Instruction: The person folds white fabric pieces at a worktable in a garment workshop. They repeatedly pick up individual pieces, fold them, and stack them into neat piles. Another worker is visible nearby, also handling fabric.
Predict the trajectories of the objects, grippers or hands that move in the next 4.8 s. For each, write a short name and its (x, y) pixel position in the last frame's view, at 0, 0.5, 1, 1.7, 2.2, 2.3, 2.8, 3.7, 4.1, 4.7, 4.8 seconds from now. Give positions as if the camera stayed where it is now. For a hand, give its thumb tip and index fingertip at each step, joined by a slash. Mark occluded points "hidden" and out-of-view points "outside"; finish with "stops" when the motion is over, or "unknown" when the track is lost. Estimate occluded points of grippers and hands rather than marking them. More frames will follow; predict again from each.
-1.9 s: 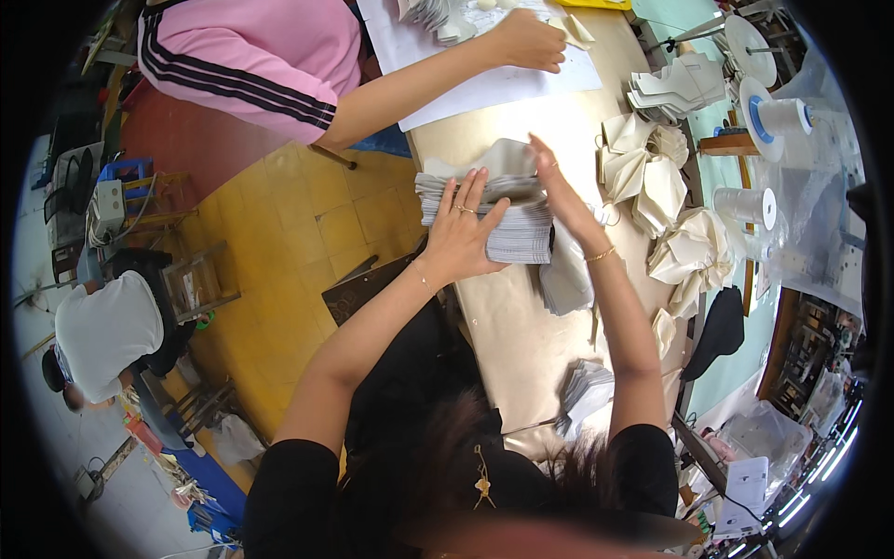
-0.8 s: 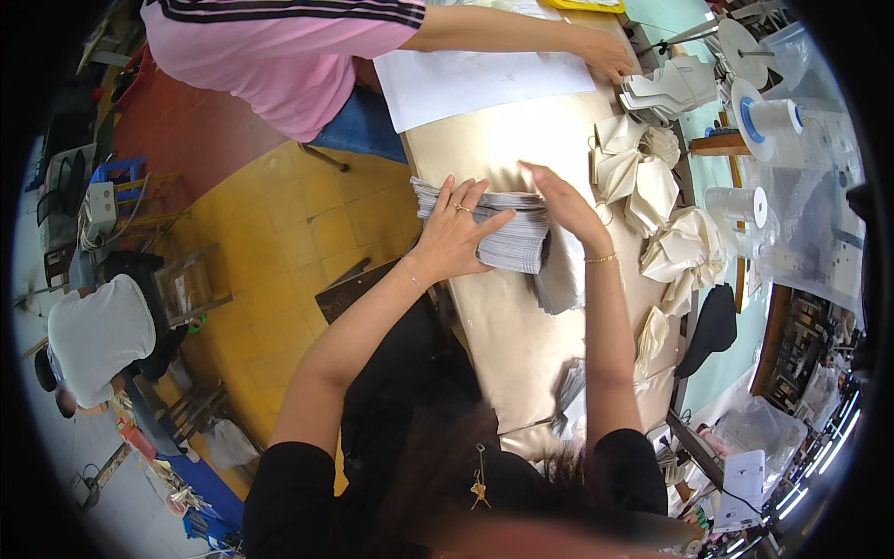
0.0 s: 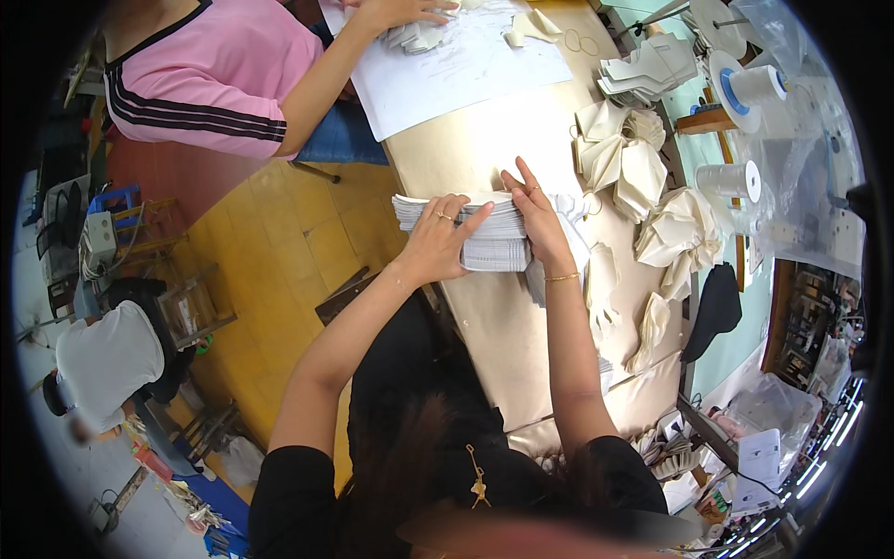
thick stack of white-grey fabric pieces: (478, 229) (469, 221) (469, 217) (429, 342) (430, 345) (431, 340) (431, 357) (434, 381) (411, 378) (412, 362) (409, 348)
grey fabric stack with label: (570, 246) (570, 246) (570, 246) (543, 237) (552, 244) stops
rubber band: hidden hidden hidden hidden hidden hidden hidden (506, 376) (488, 348) (437, 400) (434, 386)
left hand: (476, 262)/(489, 199) (482, 263)/(485, 193) (468, 249)/(476, 189) (402, 348)/(441, 316) (400, 349)/(436, 325) (404, 345)/(438, 324) (406, 365)/(434, 347) (415, 388)/(470, 382) (381, 408)/(414, 355) (413, 375)/(418, 340) (395, 355)/(413, 338)
right hand: (515, 187)/(516, 159) (515, 190)/(528, 162) (548, 190)/(540, 171) (560, 230)/(578, 213) (568, 258)/(590, 255) (582, 245)/(596, 243) (593, 193)/(600, 201) (460, 461)/(493, 377) (440, 446)/(465, 356) (434, 455)/(392, 406) (430, 436)/(411, 419)

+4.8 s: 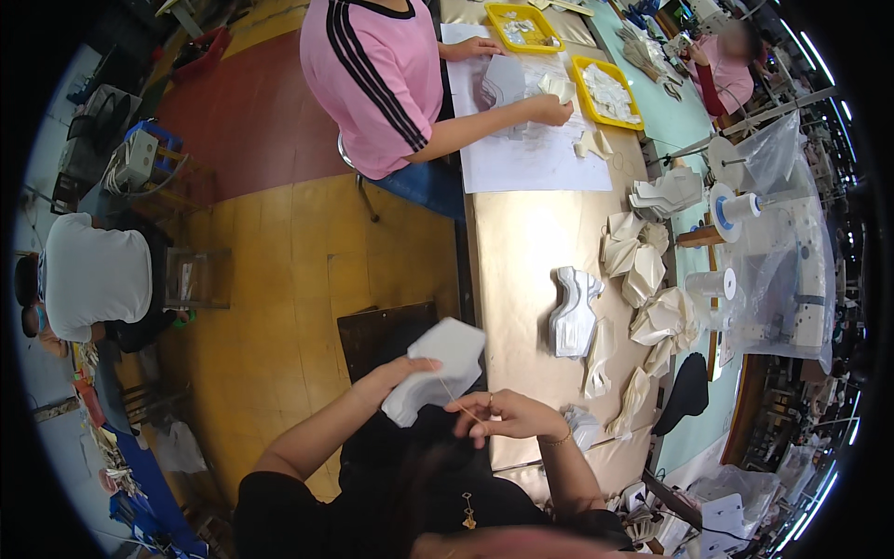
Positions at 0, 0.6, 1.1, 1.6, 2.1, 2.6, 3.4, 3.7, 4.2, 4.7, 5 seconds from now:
thick stack of white-grey fabric pieces: (436, 369) (406, 369) (424, 314) (431, 390) (424, 370) (465, 304) (487, 288) stops
rubber band: (458, 401) (460, 382) (477, 333) (485, 370) (442, 372) (458, 301) (480, 284) (480, 284) hidden hidden hidden
thick bundle of cream satin pieces: (631, 401) (631, 401) (631, 401) (631, 401) (631, 401) (631, 401) (631, 401) (631, 401) (627, 401) (668, 264) (622, 249)
left hand: (435, 364)/(444, 360) (369, 359)/(404, 348) (425, 332)/(427, 309) (433, 383)/(443, 373) (444, 371)/(429, 343) (471, 297)/(477, 292) (445, 257)/(434, 253) (432, 239)/(415, 229) (461, 226)/(434, 205) (629, 293)/(612, 256) (600, 249)/(591, 236)
right hand: (471, 427)/(452, 412) (490, 366)/(489, 357) (567, 352)/(565, 336) (489, 420)/(485, 344) (467, 416)/(464, 392) (541, 373)/(534, 371) (638, 350)/(642, 348) (627, 410)/(636, 406) (617, 404)/(627, 404) (631, 286)/(641, 283) (630, 296)/(624, 295)

